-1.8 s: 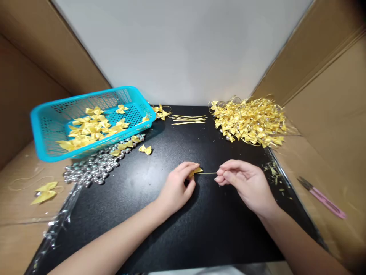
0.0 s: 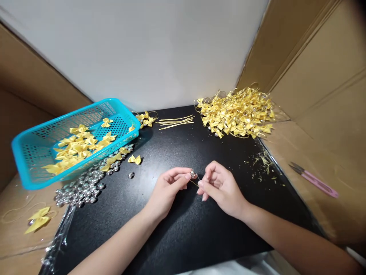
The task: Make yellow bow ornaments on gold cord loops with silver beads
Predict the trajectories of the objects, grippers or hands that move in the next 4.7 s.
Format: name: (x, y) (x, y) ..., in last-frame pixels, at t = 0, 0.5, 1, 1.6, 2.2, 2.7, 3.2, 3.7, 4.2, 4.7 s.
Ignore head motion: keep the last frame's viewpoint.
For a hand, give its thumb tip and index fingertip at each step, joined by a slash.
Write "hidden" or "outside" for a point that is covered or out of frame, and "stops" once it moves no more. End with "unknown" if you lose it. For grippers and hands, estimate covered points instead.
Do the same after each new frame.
yellow ribbon bow with thin gold tie: (181, 174) (190, 173) (192, 176) (195, 178) (185, 175) (189, 174) (190, 175) (185, 168) (182, 171) (186, 172)
silver bead: (193, 174) (194, 179) (194, 180) (193, 178) hidden hidden hidden (186, 166) (184, 167) (194, 177)
left hand: (193, 175)/(193, 173) (192, 179)/(190, 181) (194, 182)/(195, 184) (172, 162)/(175, 163) (199, 173)/(201, 174) (192, 179)/(193, 171) (190, 177)/(193, 173) (187, 170)/(184, 164) (181, 176)/(182, 174) (184, 173)/(180, 168)
right hand: (196, 183)/(208, 181) (194, 182)/(206, 181) (192, 186)/(195, 178) (194, 181)/(190, 177) (199, 175)/(200, 176) (202, 171)/(202, 174) (208, 166)/(208, 167) (210, 172)/(211, 173) (199, 213)/(201, 217) (198, 186)/(196, 183)

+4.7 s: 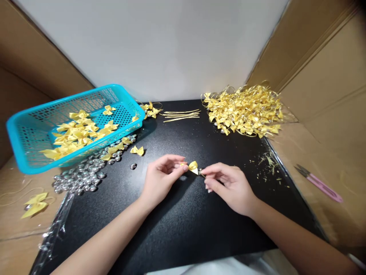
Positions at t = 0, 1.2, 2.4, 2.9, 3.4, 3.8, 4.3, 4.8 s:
yellow ribbon bow with thin gold tie: (192, 167) (202, 174) (201, 174) (198, 172) (201, 177) (200, 177) (198, 180) (201, 172)
silver bead: (200, 172) hidden hidden hidden hidden hidden (198, 184) (201, 177)
left hand: (189, 168)/(185, 162) (196, 179)/(197, 180) (197, 181)/(196, 189) (193, 178)/(192, 186) (195, 179)/(193, 188) (196, 181)/(194, 189) (195, 182)/(196, 192) (196, 176)/(194, 182)
right hand: (204, 181)/(202, 178) (203, 182)/(212, 180) (203, 181)/(211, 182) (199, 185)/(203, 174) (197, 182)/(197, 173) (198, 181)/(201, 178) (199, 176)/(199, 179) (215, 158)/(215, 161)

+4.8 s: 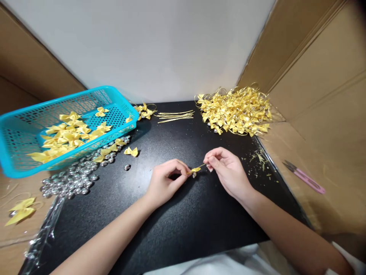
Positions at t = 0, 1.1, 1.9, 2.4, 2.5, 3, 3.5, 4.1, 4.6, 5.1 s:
yellow ribbon bow with thin gold tie: (194, 170) (190, 170) (190, 172) (190, 174) (188, 176) (187, 174) (188, 177) (191, 173) stops
silver bead: (194, 175) (189, 176) (190, 176) (186, 175) stops
left hand: (190, 174)/(187, 180) (192, 171)/(188, 166) (193, 182)/(193, 172) (191, 177)/(191, 169) (191, 177)/(191, 170) (190, 175)/(189, 168) (195, 188)/(190, 175) (192, 176)/(192, 167) (196, 184)/(193, 177) (195, 182)/(193, 173)
right hand: (207, 156)/(208, 159) (205, 166)/(206, 170) (204, 165)/(205, 169) (207, 161)/(208, 165) (213, 155)/(213, 158) (216, 148)/(219, 149) (215, 148)/(218, 149) (217, 147)/(220, 148) stops

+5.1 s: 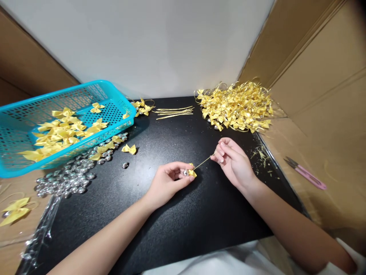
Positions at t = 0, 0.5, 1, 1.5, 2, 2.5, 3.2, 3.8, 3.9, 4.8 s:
yellow ribbon bow with thin gold tie: (192, 171) (192, 172) (190, 172) (191, 172) (193, 173) (196, 178) (203, 183) (205, 183) (206, 184) hidden
silver bead: (186, 173) (186, 172) (183, 172) (184, 171) (187, 173) (191, 180) hidden hidden hidden hidden
left hand: (196, 179)/(194, 170) (195, 180)/(195, 167) (193, 180)/(192, 168) (192, 177)/(192, 166) (192, 178)/(191, 168) (196, 186)/(200, 180) (200, 193)/(207, 188) (202, 194)/(208, 188) stops
right hand: (219, 143)/(222, 144) (217, 144)/(220, 145) (214, 145)/(218, 148) (215, 144)/(220, 148) (214, 145)/(218, 147) (215, 143)/(217, 146) (193, 148)/(193, 148) stops

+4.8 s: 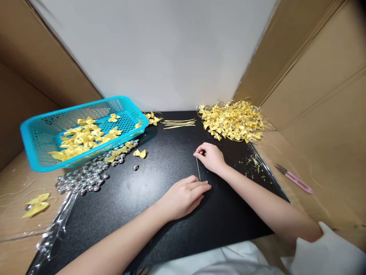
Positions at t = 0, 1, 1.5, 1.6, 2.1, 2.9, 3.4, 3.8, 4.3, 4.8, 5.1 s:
gold cord piece: hidden hidden hidden (176, 125) (181, 152) (189, 163) (196, 168) (194, 171) (193, 173) stops
left hand: (203, 194)/(212, 189) (200, 190)/(207, 185) (199, 189)/(206, 185) (199, 188)/(206, 185) (176, 157)/(176, 150) (186, 164)/(186, 169) (192, 170)/(191, 170) (192, 171)/(191, 169) (193, 171)/(188, 171) stops
right hand: (195, 154)/(196, 156) (181, 125)/(180, 127) (181, 123)/(181, 125) (183, 121)/(181, 124) (189, 152)/(189, 157) (198, 168)/(198, 172) (201, 168)/(205, 169) (199, 172)/(203, 172) stops

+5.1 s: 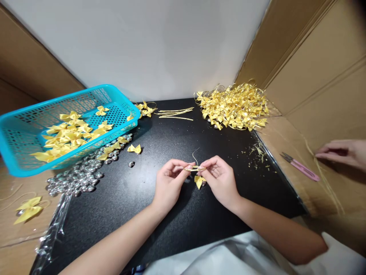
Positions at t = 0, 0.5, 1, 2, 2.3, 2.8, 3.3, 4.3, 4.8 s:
yellow ribbon bow with thin gold tie: (200, 181) (200, 181) (200, 181) (204, 177) (203, 177) (203, 172) (203, 174) (201, 174) (197, 168)
gold cord piece: (195, 169) (195, 169) (193, 173) (203, 177) (206, 186) (206, 183) (207, 186) (199, 176) (195, 171)
left hand: (193, 167)/(188, 168) (194, 167)/(188, 168) (194, 167)/(188, 167) (199, 181)/(198, 178) (199, 181)/(198, 181) (203, 174)/(201, 177) (206, 181)/(204, 177) (201, 178)/(200, 183) (198, 173)/(196, 177)
right hand: (198, 168)/(203, 168) (198, 168)/(203, 169) (197, 168)/(199, 168) (208, 170)/(205, 175) (208, 176)/(205, 181) (208, 173)/(206, 179) (208, 173)/(206, 179) (204, 175)/(200, 172) (204, 173)/(202, 180)

